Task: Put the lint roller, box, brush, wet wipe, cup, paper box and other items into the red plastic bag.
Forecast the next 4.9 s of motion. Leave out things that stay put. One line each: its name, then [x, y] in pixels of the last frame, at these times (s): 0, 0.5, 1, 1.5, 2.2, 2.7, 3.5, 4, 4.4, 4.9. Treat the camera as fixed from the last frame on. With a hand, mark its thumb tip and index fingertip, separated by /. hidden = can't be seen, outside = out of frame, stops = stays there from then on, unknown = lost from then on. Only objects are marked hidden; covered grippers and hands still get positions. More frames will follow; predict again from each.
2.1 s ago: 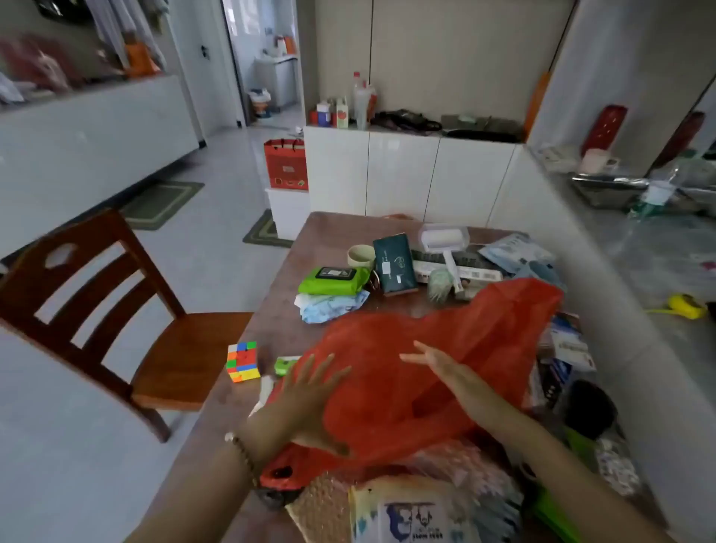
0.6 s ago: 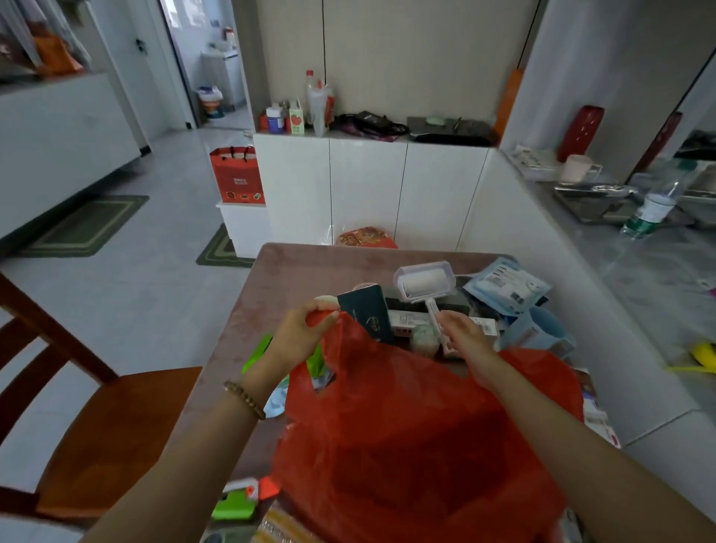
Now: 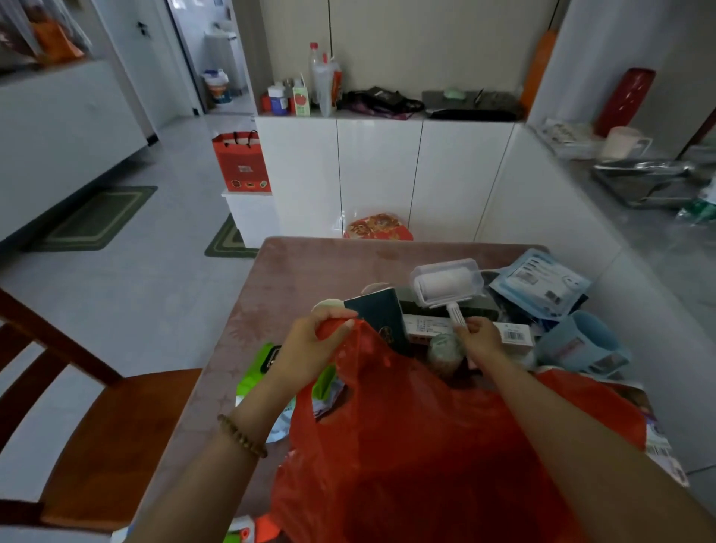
red plastic bag: [436, 453] [460, 506] [456, 537] [456, 542] [427, 484] [440, 499] [461, 531] [422, 485] [442, 507] [412, 490]
white lint roller: [449, 289] [446, 289] [406, 499] [394, 509] stops
dark teal box: [379, 317] [379, 317] [379, 317] [379, 317] [377, 330] [396, 316] [474, 510] stops
small clear jar of picks: [444, 353] [444, 353] [444, 353] [444, 353] [444, 353] [444, 353] [444, 353] [447, 353] [385, 429] [371, 429]
left hand: [351, 321]/[357, 313] [334, 354]/[346, 338] [315, 404]/[330, 385] [326, 441]/[340, 430] [325, 370]/[334, 358] [323, 383]/[332, 362] [335, 392]/[346, 373] [341, 360]/[353, 345] [294, 383]/[305, 363] [269, 400]/[276, 390]
right hand: [457, 322]/[462, 321] [481, 333]/[468, 321] [463, 533]/[446, 515] [447, 511]/[434, 518] [379, 339]/[395, 331] [398, 337]/[405, 318] [482, 415]/[459, 392] [431, 370]/[454, 341] [395, 447]/[393, 404] [366, 408]/[376, 393]

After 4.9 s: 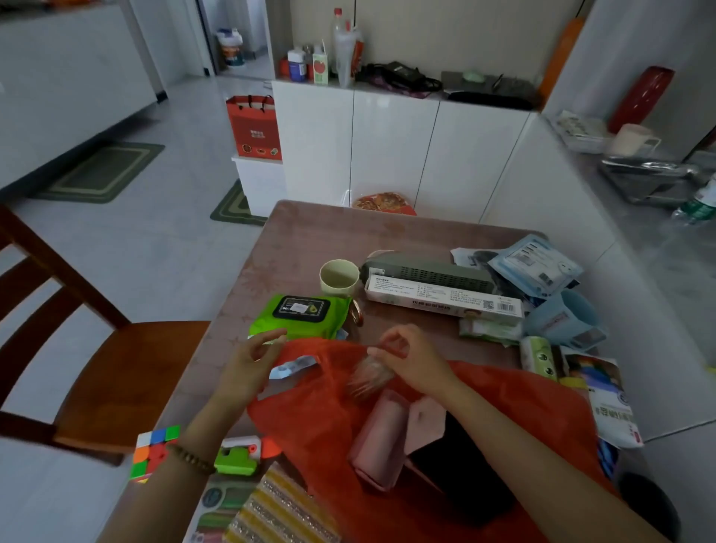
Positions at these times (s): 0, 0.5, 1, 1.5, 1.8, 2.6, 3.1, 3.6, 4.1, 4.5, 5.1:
red plastic bag: [425, 448] [425, 448] [425, 448] [419, 448] [406, 476] [400, 446] [382, 411] [402, 435] [393, 430] [394, 389] [387, 386]
green wet wipe pack: [301, 315] [304, 316] [299, 321] [384, 266] [419, 328] [299, 393] stops
light blue wipe pack: [291, 365] [291, 365] [277, 354] [344, 303] [392, 386] [360, 420] stops
cream cup with ring handle: [339, 279] [339, 279] [339, 279] [339, 279] [339, 279] [339, 279] [339, 283] [305, 324] [308, 383] stops
long white paper box: [443, 299] [443, 299] [443, 299] [443, 299] [443, 299] [443, 299] [443, 299] [443, 299] [443, 299] [438, 291] [426, 281]
gray-green perforated case: [430, 274] [430, 274] [430, 274] [430, 274] [430, 274] [430, 274] [430, 274] [430, 274] [430, 274] [424, 268] [419, 260]
left hand: [284, 336]/[290, 329] [254, 319]/[260, 343] [272, 313]/[272, 335] [326, 287]/[322, 271] [302, 391]/[281, 398] [267, 294]/[272, 333] [247, 274]/[259, 311] [243, 283]/[255, 314] [281, 267]/[287, 300] [297, 244]/[299, 276] [295, 246]/[298, 279]
right hand: [369, 352]/[378, 342] [314, 306]/[320, 306] [311, 330]/[304, 313] [398, 279]/[372, 272] [457, 352]/[419, 333] [402, 298]/[388, 304] [347, 297]/[341, 312] [357, 329]/[352, 351] [382, 333]/[372, 330] [401, 298]/[417, 251] [402, 288]/[413, 241]

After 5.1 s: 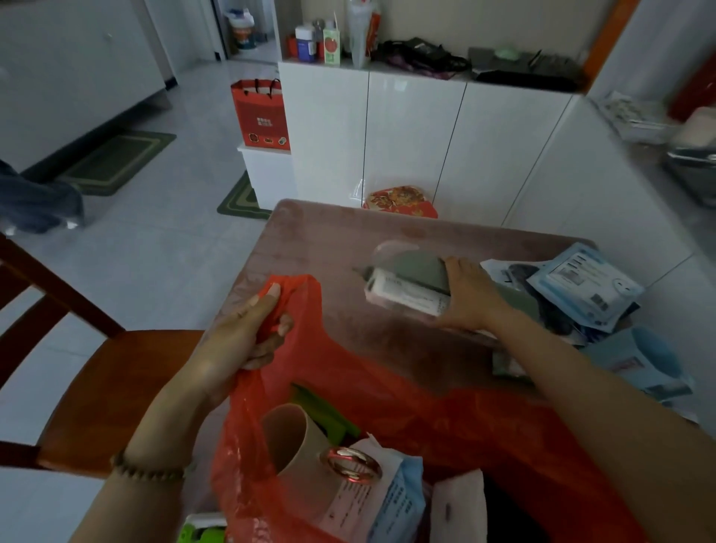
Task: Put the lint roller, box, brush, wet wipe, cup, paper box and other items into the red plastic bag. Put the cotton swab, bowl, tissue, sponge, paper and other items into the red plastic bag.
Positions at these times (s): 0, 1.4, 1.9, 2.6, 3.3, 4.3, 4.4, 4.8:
red plastic bag: [403, 448] outside outside outside outside outside outside outside
long white paper box: [453, 310] outside stops
gray-green perforated case: [442, 279] outside [376, 444] stops
left hand: [281, 282]/[285, 327] [141, 541]/outside outside outside outside outside outside outside
right hand: [423, 320]/[437, 258] outside outside outside outside outside outside outside

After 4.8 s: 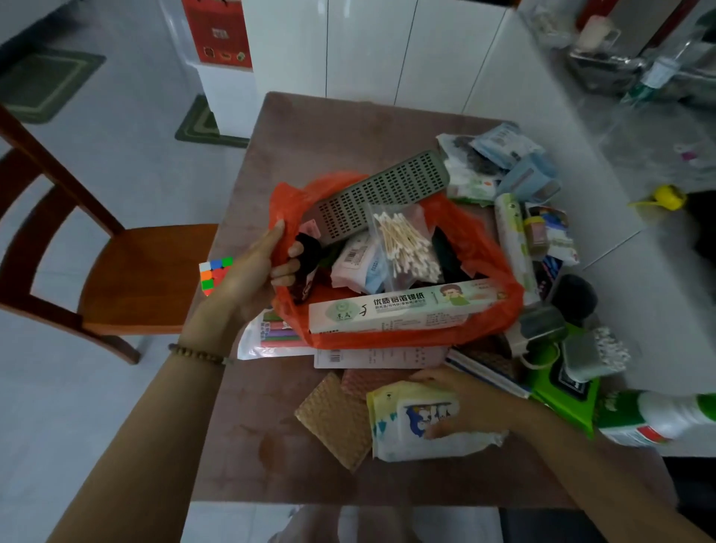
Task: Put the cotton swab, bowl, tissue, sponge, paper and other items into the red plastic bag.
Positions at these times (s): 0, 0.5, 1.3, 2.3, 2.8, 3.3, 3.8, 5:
yellow and white baby wipes pack: [431, 421] [432, 421] [362, 254] stops
pink sponge: [370, 382] [370, 382] [370, 382] [369, 418] [315, 430] [465, 391] [478, 405] [325, 210]
gold sponge: [335, 420] [335, 420] [335, 420] [335, 420] [289, 447] [459, 414] [469, 425] [325, 232]
blue striped sponge: [488, 372] [488, 372] [488, 372] [488, 372] [488, 372] [488, 372] [501, 445] [329, 253]
brown sponge: [492, 353] [492, 353] [492, 353] [492, 353] [492, 353] [488, 360] [483, 366] [342, 261]
left hand: [286, 220]/[305, 228] [288, 225]/[310, 226] [280, 214]/[297, 230] [271, 231]/[294, 236] [272, 241]/[293, 246] [297, 250]/[319, 252] [304, 254]/[322, 259] [271, 164]/[280, 187]
right hand: [422, 434]/[411, 379] [419, 433]/[416, 392] [367, 342]/[367, 332] [360, 403]/[371, 389] [302, 423]/[326, 403] [458, 395]/[455, 371] [466, 421]/[471, 344] [321, 199]/[366, 194]

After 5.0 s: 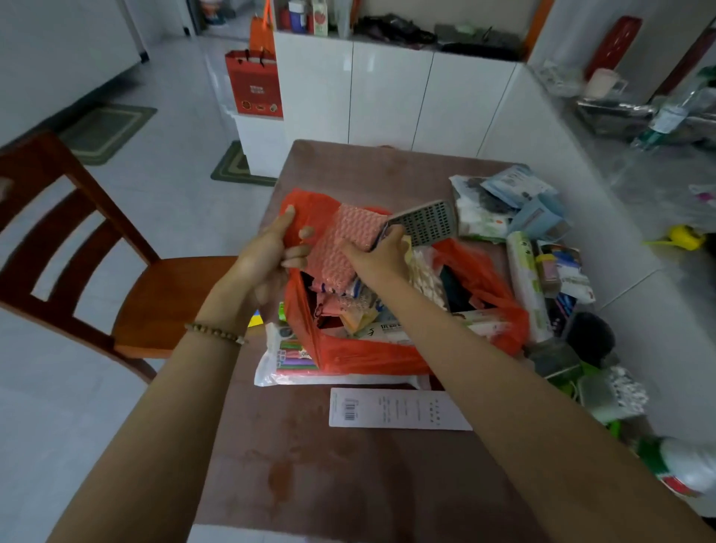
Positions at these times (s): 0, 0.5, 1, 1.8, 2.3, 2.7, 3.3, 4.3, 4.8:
red plastic bag: [403, 297] [398, 300] [404, 306] [406, 308] [412, 308] [404, 303] [384, 296] [383, 287] [392, 294]
blue striped sponge: [345, 286] [351, 263] [351, 263] [351, 263] [351, 263] [351, 263] hidden hidden hidden
brown sponge: [356, 293] [361, 279] [361, 279] [361, 279] [361, 279] [361, 279] hidden hidden hidden
white paper card with barcode: [401, 409] [401, 409] [396, 429] [419, 414] [461, 453] [404, 416] [457, 328] [436, 361] [436, 361]
pack of colorful straws: [302, 360] [302, 360] [302, 360] [302, 360] [302, 360] [375, 421] [407, 310] [415, 285] [415, 286]
left hand: [295, 207]/[302, 227] [307, 236]/[319, 252] [303, 266]/[319, 277] [307, 264]/[324, 272] [320, 268]/[336, 280] [312, 275]/[333, 281] [293, 207]/[298, 227] [296, 157]/[302, 169] [300, 168]/[310, 181]
right hand: [338, 237]/[380, 232] [389, 342]/[388, 325] [390, 429]/[394, 407] [416, 403]/[419, 397] [464, 450]/[473, 444] [393, 444]/[395, 391] [436, 349]/[425, 291] [442, 252]/[441, 236] [438, 313]/[434, 307]

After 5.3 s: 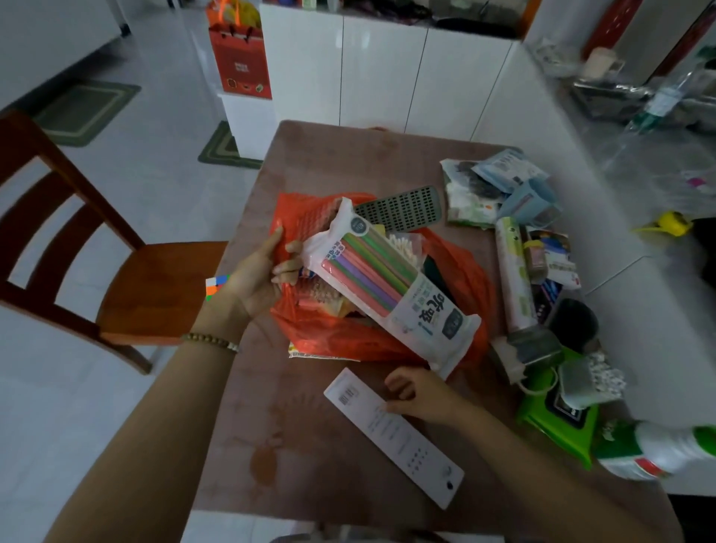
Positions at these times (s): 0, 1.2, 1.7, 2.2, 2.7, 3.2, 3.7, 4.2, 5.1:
red plastic bag: [375, 293] [364, 283] [369, 280] [380, 278] [389, 278] [390, 282] [393, 281] [396, 280] [398, 277]
white paper card with barcode: [394, 437] [361, 272] [382, 275] [388, 273] [378, 245] [382, 246] [374, 228] [372, 221] [402, 260]
pack of colorful straws: [389, 288] [389, 288] [389, 288] [418, 294] [430, 265] [430, 261] [423, 232] [427, 222] [427, 257]
left hand: [284, 227]/[292, 245] [293, 203]/[317, 220] [314, 210]/[343, 218] [318, 210]/[340, 216] [361, 222]/[358, 219] [408, 285]/[367, 223] [397, 254]/[355, 201] [390, 242]/[353, 195] [418, 251]/[379, 233]
right hand: [380, 408]/[384, 384] [344, 250]/[347, 245] [453, 268]/[440, 304] [484, 298]/[508, 319] [507, 222]/[496, 216] [503, 245]/[513, 258] [530, 207]/[511, 212] [510, 246]/[508, 259] [542, 210]/[544, 191]

